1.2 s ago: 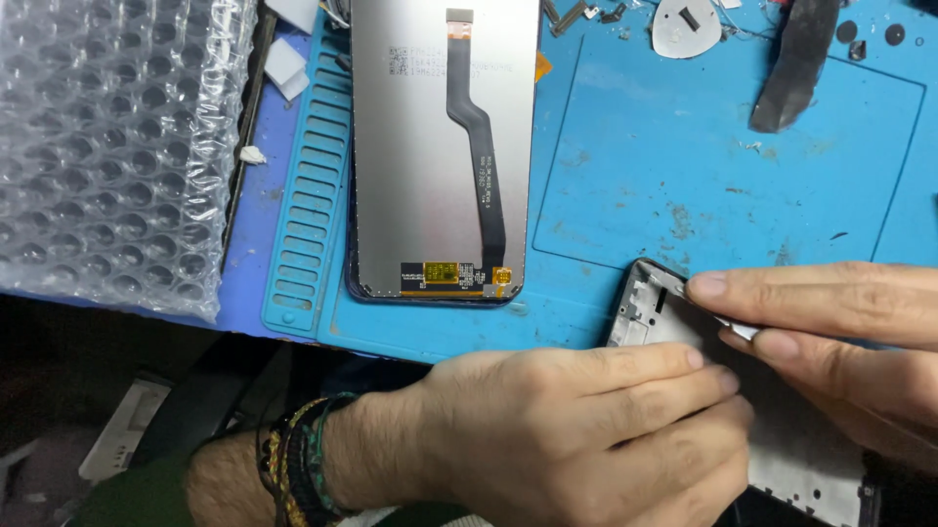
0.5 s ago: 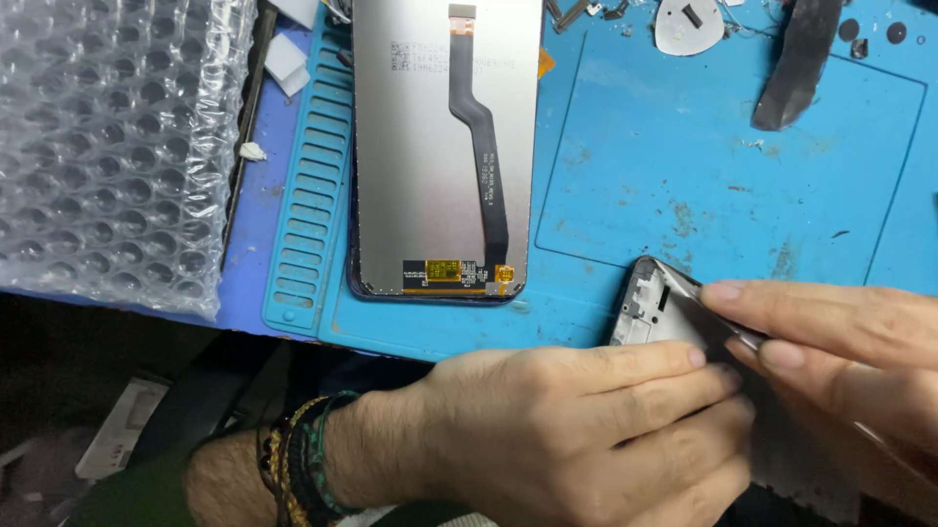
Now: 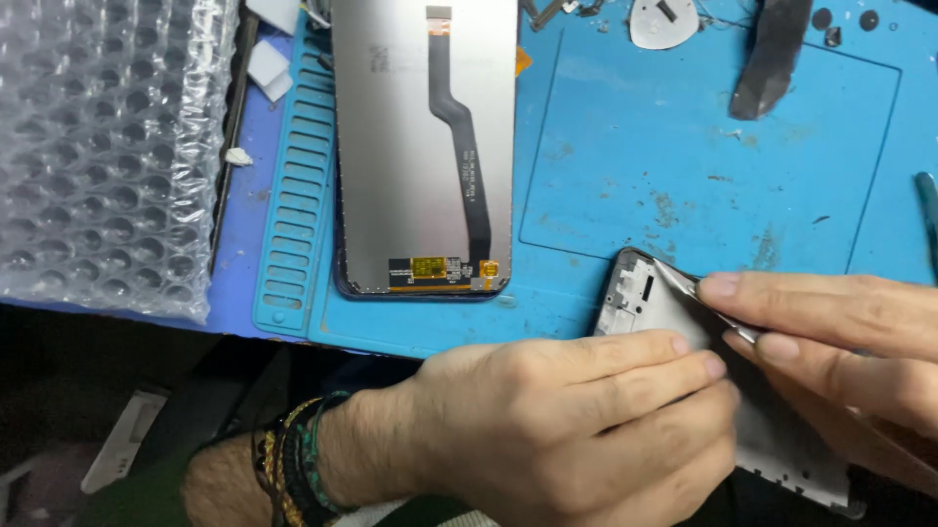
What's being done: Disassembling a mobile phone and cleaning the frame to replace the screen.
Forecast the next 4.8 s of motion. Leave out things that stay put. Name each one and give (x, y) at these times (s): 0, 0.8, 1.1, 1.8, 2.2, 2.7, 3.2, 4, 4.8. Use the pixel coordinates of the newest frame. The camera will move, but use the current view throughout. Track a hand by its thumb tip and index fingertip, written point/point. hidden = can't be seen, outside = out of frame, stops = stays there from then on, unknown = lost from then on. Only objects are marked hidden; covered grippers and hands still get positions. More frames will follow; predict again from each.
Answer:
phone frame with silver plate and black rim: (728, 389) (745, 395) (744, 393) (746, 388) (745, 392) (746, 400) (742, 405) (734, 415) (736, 426)
thin metal scraping tool: (777, 356) (847, 382) (823, 355) (865, 351) (828, 332) (817, 321) (827, 328) (803, 354) (780, 378)
left hand: (708, 446)/(720, 422) (732, 453)/(744, 426) (725, 446)/(742, 424) (726, 438)/(743, 428) (732, 450)/(743, 426) (728, 449)/(746, 432) (728, 458)/(733, 437) (715, 465)/(717, 441) (717, 478)/(718, 456)
right hand: (757, 365)/(777, 354) (827, 398)/(822, 346) (803, 371)/(812, 333) (837, 349)/(837, 336) (811, 338)/(807, 327) (800, 329)/(772, 310) (803, 335)/(776, 319) (734, 348)/(767, 331) (734, 376)/(763, 372)

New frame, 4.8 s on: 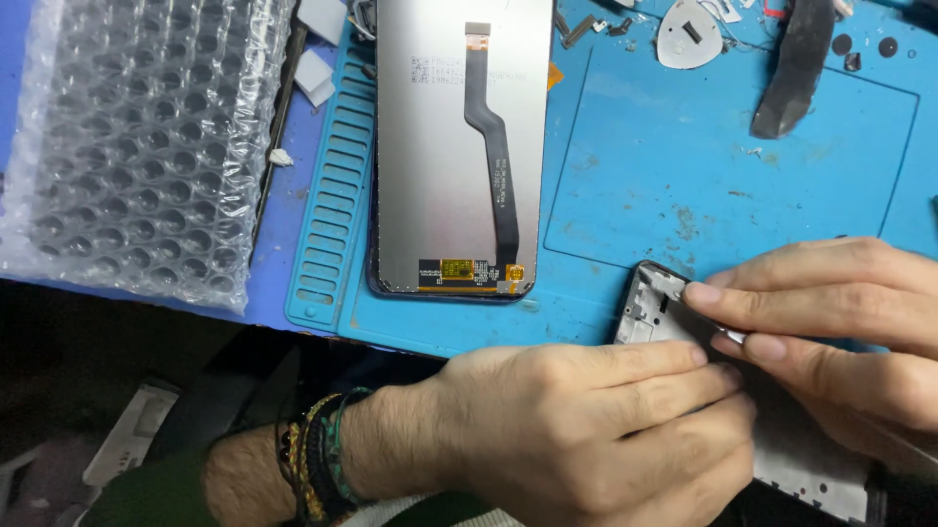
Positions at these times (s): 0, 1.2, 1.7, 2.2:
phone frame with silver plate and black rim: (746, 401) outside (786, 522) outside
thin metal scraping tool: (784, 365) outside (875, 488) (894, 519)
left hand: (730, 448)/(729, 432) outside outside/(787, 524) outside
right hand: (740, 365)/(768, 359) (875, 437)/(898, 420) (826, 418)/(857, 425) (841, 446)/(872, 433)

